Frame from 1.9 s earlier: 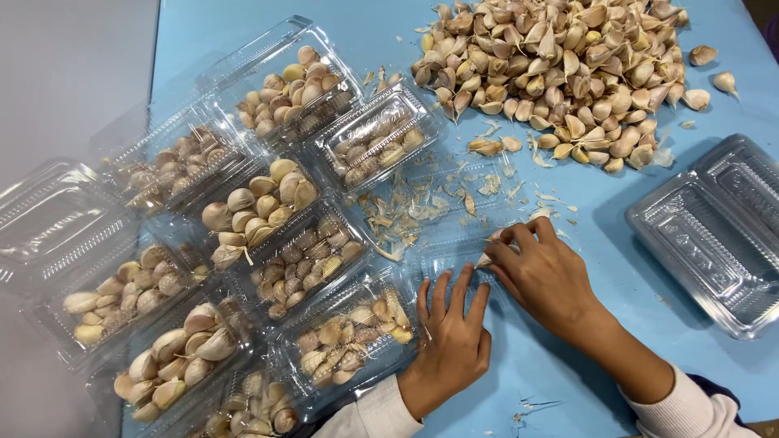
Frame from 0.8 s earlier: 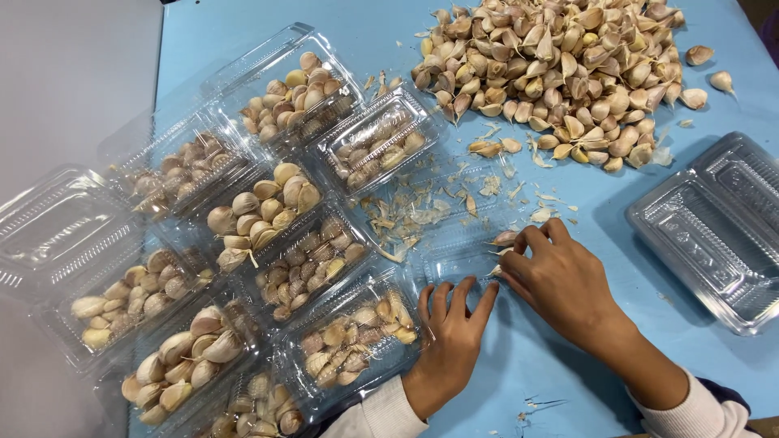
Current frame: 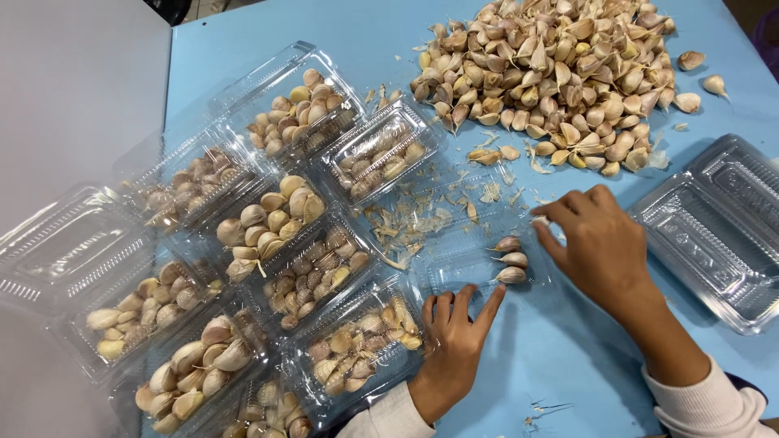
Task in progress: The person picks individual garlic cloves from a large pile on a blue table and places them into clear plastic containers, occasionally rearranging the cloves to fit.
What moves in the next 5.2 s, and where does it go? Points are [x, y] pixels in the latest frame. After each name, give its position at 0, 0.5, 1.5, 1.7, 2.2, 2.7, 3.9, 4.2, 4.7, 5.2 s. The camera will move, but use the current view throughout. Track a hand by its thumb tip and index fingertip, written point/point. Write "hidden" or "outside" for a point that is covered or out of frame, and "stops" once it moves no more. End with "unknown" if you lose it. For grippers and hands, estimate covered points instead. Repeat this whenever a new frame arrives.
tan garlic clove: hidden hidden [522, 252] hidden hidden hidden [503, 284] stops
beige wedge-shaped garlic clove: hidden hidden hidden hidden hidden hidden hidden [575, 133] [474, 249] [476, 249]
left hand: [461, 308]/[500, 286] [456, 313]/[499, 286] [465, 314]/[499, 285] [474, 307]/[489, 285] [471, 307]/[490, 289] [471, 307]/[491, 289] [463, 324]/[486, 289] [461, 326]/[487, 290] [468, 318]/[488, 292] [467, 314]/[488, 291]
right hand: [536, 224]/[538, 214] [562, 159]/[548, 146] [516, 253]/[518, 242] [513, 283]/[516, 273] [513, 282]/[519, 283] [512, 285]/[520, 284] [564, 144]/[581, 120] [559, 142]/[571, 126] [475, 249]/[486, 252] [507, 277]/[487, 247]

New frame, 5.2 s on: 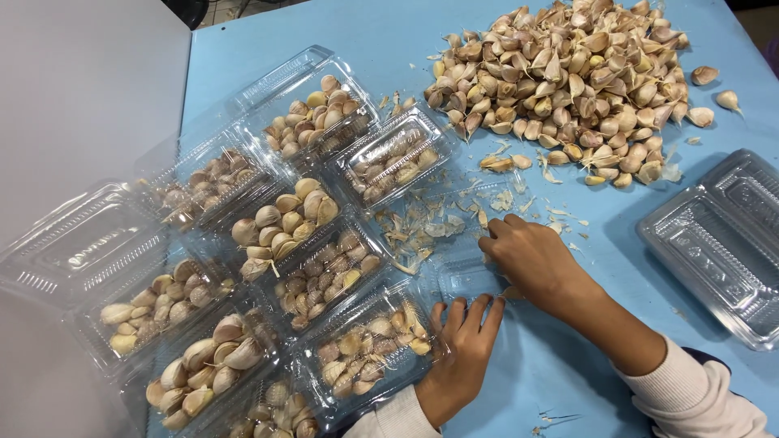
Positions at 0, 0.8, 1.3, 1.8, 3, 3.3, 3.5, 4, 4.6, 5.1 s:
small yellowish garlic clove: hidden hidden hidden hidden [484, 238] [478, 266] [481, 266] [487, 281] [472, 283] [468, 278]
right hand: [517, 286]/[497, 255] [507, 250]/[505, 239] [589, 158]/[585, 142] [569, 152]/[582, 134] [488, 248]/[484, 232] [480, 273]/[479, 267] [489, 268]/[486, 264] [508, 274]/[503, 273] [487, 292]/[476, 270] [480, 287]/[480, 273]

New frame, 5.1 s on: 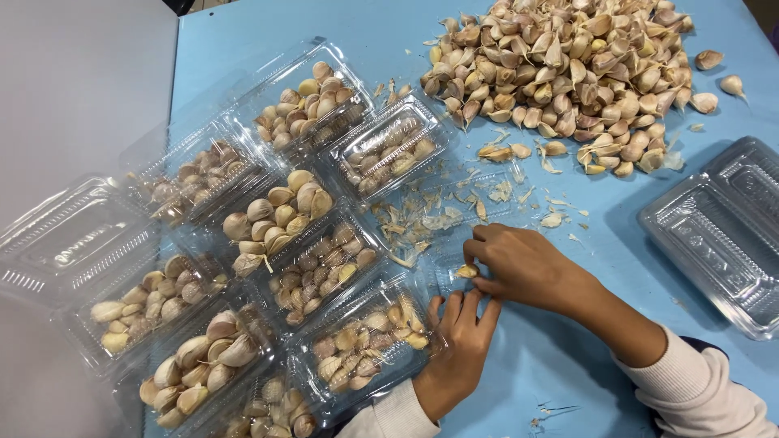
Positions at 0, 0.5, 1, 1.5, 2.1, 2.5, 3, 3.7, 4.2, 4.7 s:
small yellowish garlic clove: [466, 271] [551, 169] [544, 197] stops
cream garlic clove: hidden hidden hidden hidden hidden [567, 134] [514, 165] [486, 269] hidden hidden
right hand: [478, 280]/[478, 266] [548, 183]/[573, 170] [586, 152]/[573, 135] [567, 134]/[566, 115] [555, 130]/[564, 128] [555, 136]/[569, 126] [508, 176]/[513, 164] [494, 267]/[498, 262] stops

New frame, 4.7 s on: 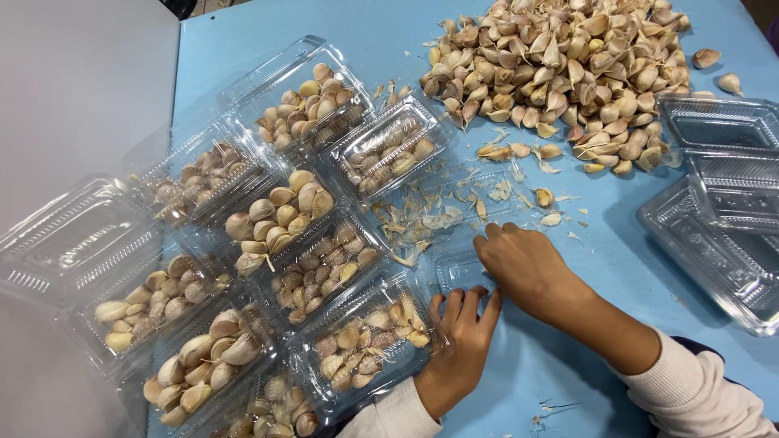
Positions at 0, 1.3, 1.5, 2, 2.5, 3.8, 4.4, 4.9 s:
small pointed garlic clove: hidden hidden hidden hidden [530, 165] [470, 265] [473, 264] [477, 267]
left hand: [474, 312]/[497, 290] [462, 323]/[497, 291] [468, 313]/[497, 290] [461, 318]/[496, 290] [462, 314]/[497, 290] [474, 307]/[495, 292] [475, 306]/[496, 295] [461, 322]/[497, 291]
right hand: [497, 262]/[493, 259] [591, 144]/[580, 132] [560, 153]/[547, 137] [546, 154]/[551, 143] [522, 177]/[520, 167] [481, 255]/[486, 260] [491, 258]/[489, 263] [620, 151]/[601, 149]

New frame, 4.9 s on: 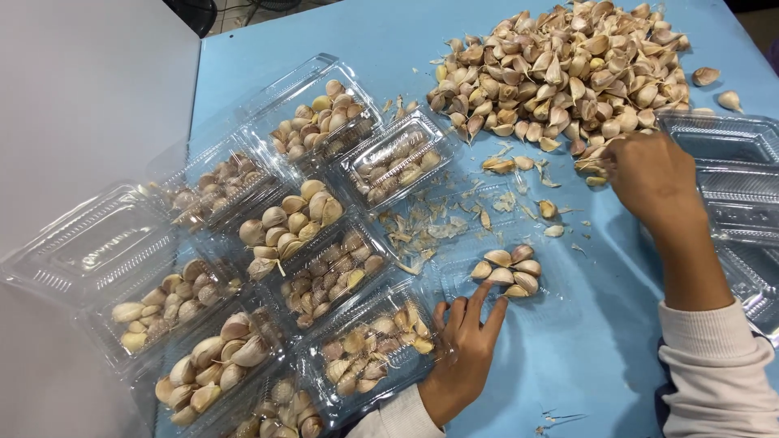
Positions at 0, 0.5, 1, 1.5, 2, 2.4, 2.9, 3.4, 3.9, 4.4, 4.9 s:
light tan garlic clove: hidden hidden [584, 163] [503, 253] [501, 280] [503, 286] stops
long-stemmed garlic clove: hidden hidden hidden hidden hidden hidden hidden hidden hidden [597, 139] [557, 163]
left hand: [465, 330]/[500, 300] [468, 324]/[501, 299] [469, 324]/[502, 300] [469, 318]/[501, 300] [471, 318]/[498, 296] [474, 311]/[485, 297] [479, 312]/[493, 294] [458, 313]/[495, 288] [462, 315]/[499, 292] [475, 308]/[496, 294] [471, 313]/[491, 293]
right hand: [621, 166]/[602, 165] [580, 173]/[589, 158] [584, 175]/[589, 159] [510, 254]/[498, 249] [501, 284]/[497, 289] [521, 290]/[512, 299] [513, 279]/[526, 285] [621, 159]/[614, 155] [595, 168]/[618, 149] [594, 146]/[598, 127] [546, 172]/[549, 155]

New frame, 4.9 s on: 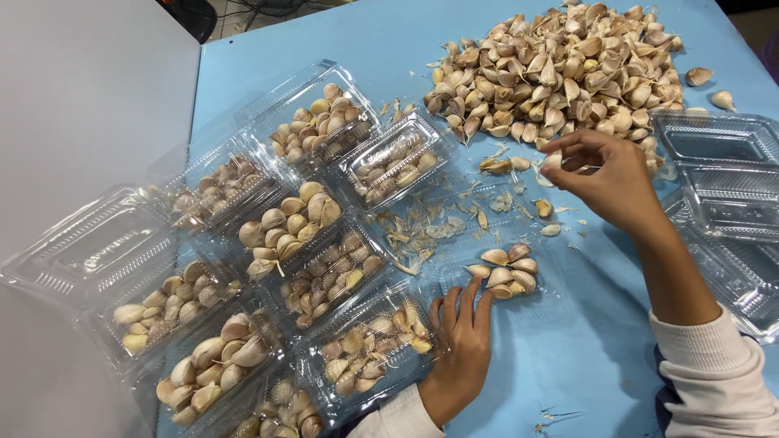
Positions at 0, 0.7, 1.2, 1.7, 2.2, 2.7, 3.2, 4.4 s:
long-stemmed garlic clove: [551, 162] [470, 253] [472, 261] stops
slender whitish garlic clove: hidden hidden hidden hidden hidden [581, 171] [570, 170] [476, 284]
left hand: [469, 312]/[488, 291] [468, 314]/[484, 287] [471, 312]/[483, 287] [471, 313]/[485, 287] [473, 311]/[485, 288] [470, 312]/[487, 288] [468, 312]/[486, 288] [474, 317]/[462, 293]
right hand: [540, 172]/[544, 155] [476, 261]/[472, 250] [480, 264]/[473, 261] [479, 266]/[480, 266] [478, 263]/[483, 267] [574, 182]/[574, 163] [567, 180]/[565, 165] [484, 286]/[478, 281]

